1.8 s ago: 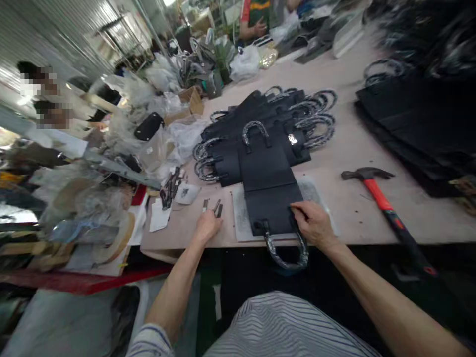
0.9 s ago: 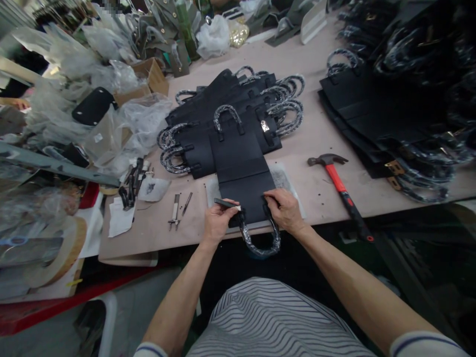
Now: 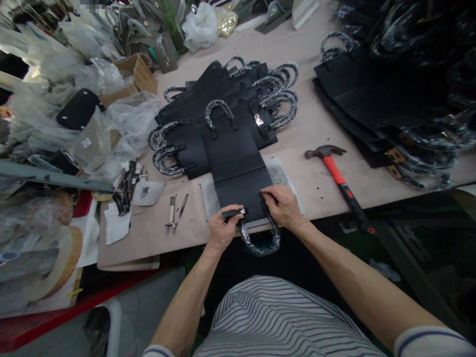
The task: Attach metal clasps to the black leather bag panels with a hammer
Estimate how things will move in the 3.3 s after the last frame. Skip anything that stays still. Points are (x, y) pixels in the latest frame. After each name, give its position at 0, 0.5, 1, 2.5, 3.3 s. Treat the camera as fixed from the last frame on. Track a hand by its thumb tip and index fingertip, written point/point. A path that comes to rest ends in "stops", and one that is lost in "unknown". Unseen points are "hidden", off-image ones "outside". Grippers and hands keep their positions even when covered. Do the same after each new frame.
red and black claw hammer: (338, 178) (338, 178) (338, 178) (342, 181) (334, 189)
dark flat metal punch: (232, 213) (233, 215) (238, 213) (241, 212) (244, 207)
left hand: (242, 214)/(239, 210) (242, 214)/(241, 212) (245, 213)/(246, 210) (247, 212)/(248, 209) (247, 211)/(250, 209)
right hand: (265, 194)/(260, 195) (265, 194)/(260, 194) (265, 194)/(260, 194) (335, 189)/(331, 184) (321, 180)/(326, 185)

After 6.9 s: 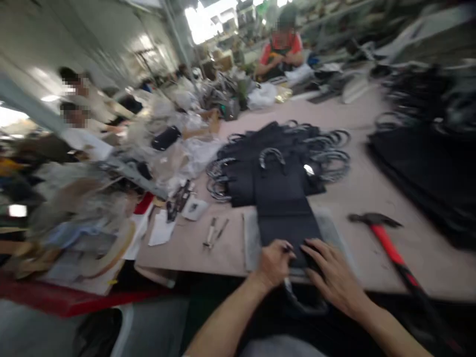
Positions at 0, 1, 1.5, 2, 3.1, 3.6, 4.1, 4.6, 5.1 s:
dark flat metal punch: (288, 249) (289, 255) (273, 242) (279, 246) (281, 247) (281, 247) (285, 251) (289, 253) (294, 251)
left hand: (292, 252)/(295, 251) (297, 257)/(299, 255) (288, 248)/(288, 247) (290, 249)/(292, 247) (293, 250)/(296, 247) (293, 251)/(295, 248) (299, 255)/(299, 251) (301, 256)/(303, 252) (304, 255)/(308, 252)
right hand: (311, 273)/(304, 254) (317, 278)/(306, 266) (316, 276)/(304, 263) (316, 276)/(303, 263) (315, 272)/(302, 257) (316, 273)/(311, 260) (317, 272)/(312, 260) (317, 272)/(311, 259) (341, 265)/(336, 247)

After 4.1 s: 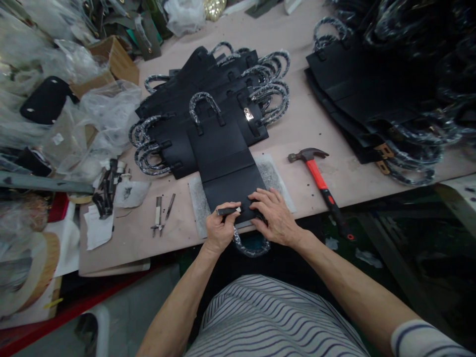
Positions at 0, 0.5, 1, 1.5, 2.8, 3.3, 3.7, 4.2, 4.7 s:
red and black claw hammer: (321, 183) (321, 183) (321, 183) (319, 186) (297, 220) (313, 182) (316, 188) stops
dark flat metal punch: (227, 210) (231, 211) (236, 207) (240, 206) (241, 209) (239, 205) (228, 198) (179, 198) (187, 207)
left hand: (237, 211)/(237, 207) (239, 211)/(240, 207) (241, 209)/(245, 205) (243, 210)/(246, 207) (242, 210)/(246, 206) (244, 210)/(245, 205) (231, 199)/(234, 197) (183, 206)/(183, 206) (172, 209)/(168, 211)
right hand: (254, 219)/(250, 210) (255, 219)/(249, 210) (270, 208)/(266, 193) (314, 193)/(318, 190) (295, 229)/(310, 237) (306, 184)/(306, 183) (246, 218)/(240, 196) stops

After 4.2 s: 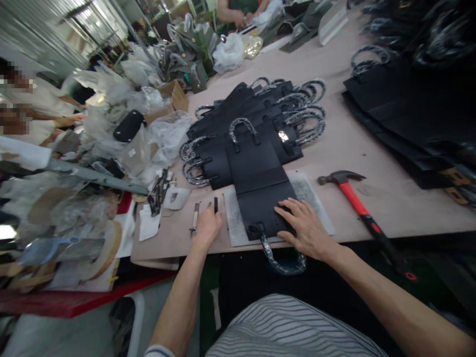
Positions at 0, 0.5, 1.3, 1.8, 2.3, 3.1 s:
thin round metal punch: (209, 205) (208, 209) (259, 213) (262, 211) (267, 216) (271, 220)
left hand: (219, 212)/(218, 213) (208, 215)/(205, 215) (269, 214)/(263, 211) (267, 215)/(265, 213) (270, 218)/(273, 218) (273, 222)/(277, 221)
right hand: (280, 231)/(275, 210) (278, 230)/(274, 210) (278, 231)/(275, 209) (280, 231)/(275, 209) (291, 222)/(286, 204) (345, 201)/(347, 209)

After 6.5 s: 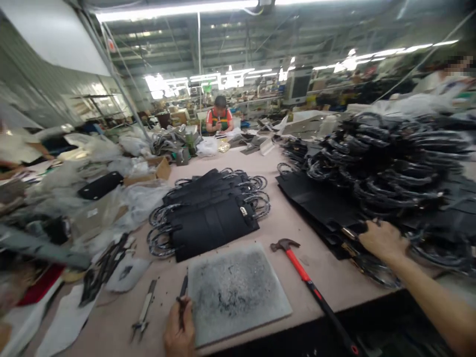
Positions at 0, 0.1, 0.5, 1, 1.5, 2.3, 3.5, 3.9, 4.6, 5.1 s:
black leather bag panel with wrapped handles: (321, 210) (313, 205) stops
black leather bag panel with metal clasp: (213, 225) (213, 225) (214, 226) (203, 228) (191, 231) (218, 255) (218, 260) (218, 257) stops
thin round metal punch: (181, 305) (183, 309) (187, 307) (188, 306) (188, 304) (174, 295) stops
two-pronged steel punch tool: (145, 309) (145, 309) (145, 309) (145, 309) (145, 309) (145, 309) (148, 299) (152, 299) (183, 320) (185, 325)
left hand: (189, 306)/(187, 300) (189, 307)/(189, 301) (191, 306)/(191, 297) (190, 307)/(191, 297) (189, 307)/(191, 298) (178, 298)/(180, 292) (150, 310)/(142, 314) (162, 300)/(158, 304) (196, 322)/(195, 313) (199, 325)/(198, 317)
right hand: (356, 223)/(351, 223) (334, 218)/(329, 216) (259, 212)/(262, 199) unknown

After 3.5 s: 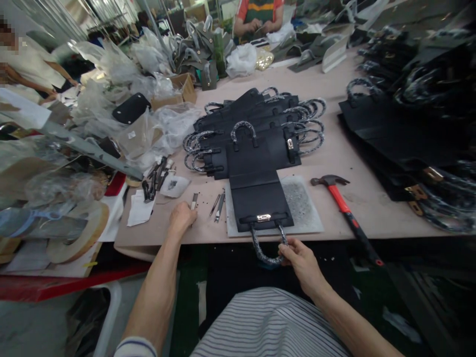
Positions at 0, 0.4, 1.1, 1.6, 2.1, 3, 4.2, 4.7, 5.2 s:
two-pronged steel punch tool: (193, 204) (198, 203) (226, 218) (228, 221) (227, 221) (226, 224) (231, 224) stops
left hand: (196, 211)/(191, 212) (206, 205)/(203, 207) (237, 221)/(235, 216) (239, 223)/(238, 218) (239, 222)/(237, 217) (238, 224)/(238, 220) (241, 224)/(242, 221) stops
right hand: (277, 244)/(281, 243) (288, 236)/(289, 232) (263, 210)/(263, 200) (263, 209)/(264, 200) (263, 209)/(264, 200) (263, 209)/(263, 200) (253, 209)/(257, 202) (244, 211)/(250, 203) (250, 206)/(253, 204)

